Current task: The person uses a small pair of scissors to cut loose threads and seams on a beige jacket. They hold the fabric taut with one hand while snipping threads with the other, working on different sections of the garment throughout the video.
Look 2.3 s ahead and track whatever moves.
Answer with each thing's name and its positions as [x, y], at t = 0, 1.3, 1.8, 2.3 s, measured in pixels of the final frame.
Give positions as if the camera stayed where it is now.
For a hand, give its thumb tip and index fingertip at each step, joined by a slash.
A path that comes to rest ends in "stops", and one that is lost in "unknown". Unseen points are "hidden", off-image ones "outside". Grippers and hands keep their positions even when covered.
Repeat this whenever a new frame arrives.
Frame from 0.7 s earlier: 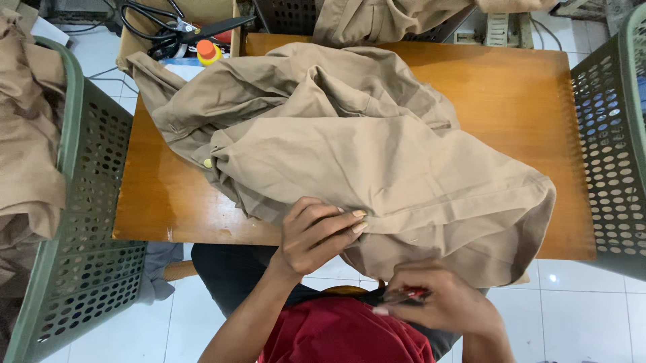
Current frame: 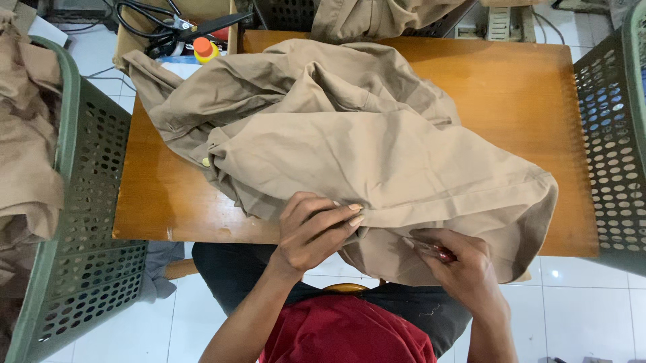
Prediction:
small red thread snips: [434, 250] [432, 303] [434, 228] [539, 229]
left hand: [355, 222]/[357, 224] [352, 203]/[350, 215] [369, 226]/[369, 227] [273, 186]/[229, 174]
right hand: [419, 249]/[418, 236] [409, 318]/[417, 314] [406, 221]/[419, 188] [487, 198]/[504, 197]

